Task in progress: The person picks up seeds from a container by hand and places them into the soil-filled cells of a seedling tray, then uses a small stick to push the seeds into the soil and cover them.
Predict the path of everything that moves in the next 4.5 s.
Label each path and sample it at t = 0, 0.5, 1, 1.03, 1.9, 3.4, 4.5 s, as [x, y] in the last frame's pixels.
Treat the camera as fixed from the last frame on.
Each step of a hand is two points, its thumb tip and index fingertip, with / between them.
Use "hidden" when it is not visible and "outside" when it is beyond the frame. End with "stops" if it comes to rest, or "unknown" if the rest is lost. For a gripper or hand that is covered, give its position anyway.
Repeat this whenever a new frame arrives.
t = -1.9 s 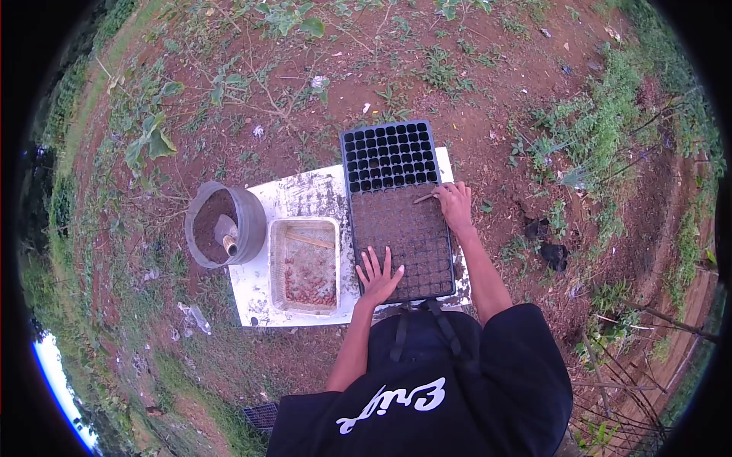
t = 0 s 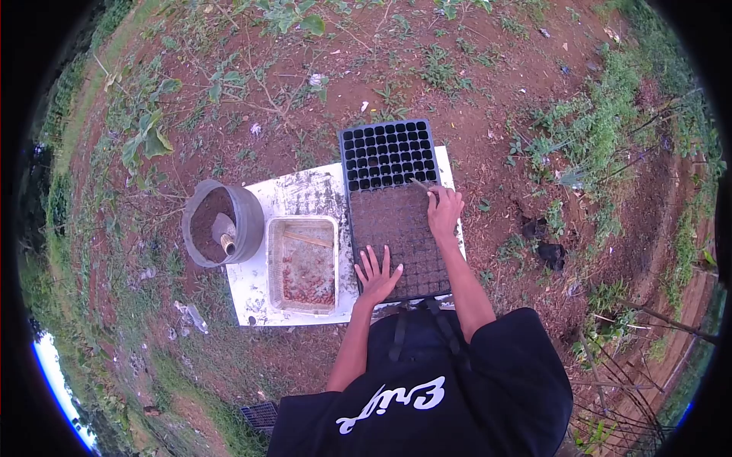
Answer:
small wooden stick: [421, 185] [411, 193] [427, 194] [427, 194] [433, 194] [415, 191] [384, 189]
right hand: [431, 193]/[432, 191] [415, 203]/[419, 202] [428, 204]/[432, 204] [428, 204]/[433, 204] [436, 205]/[440, 204] [428, 193]/[426, 190] [398, 193]/[397, 190]

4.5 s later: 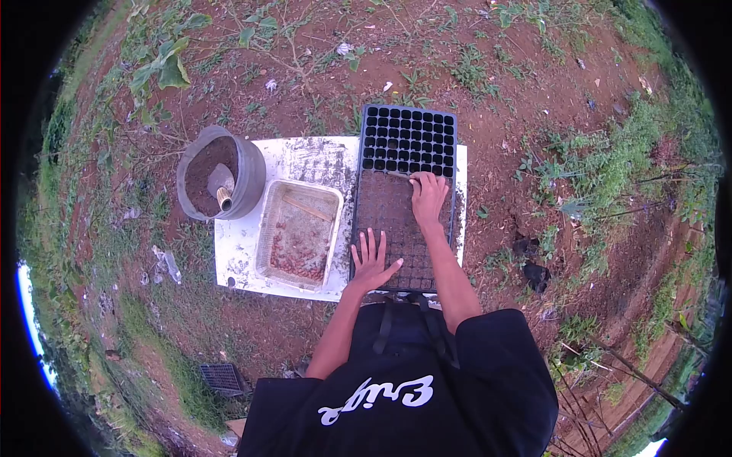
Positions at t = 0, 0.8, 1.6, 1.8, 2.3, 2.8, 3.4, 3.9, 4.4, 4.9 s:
small wooden stick: [399, 175] [378, 174] [395, 205] [427, 219] [432, 166] [422, 196] [407, 241] [392, 252] [364, 273] [367, 233]
left hand: [402, 264]/[379, 232] [403, 279]/[375, 234] stops
right hand: [413, 182]/[413, 179] [392, 181]/[391, 178] [409, 208]/[410, 203] [440, 220]/[440, 215] [445, 170]/[444, 166] [435, 199]/[435, 196] [423, 244]/[420, 238] [410, 253]/[405, 248] [378, 270]/[377, 265] [378, 239]/[378, 235]

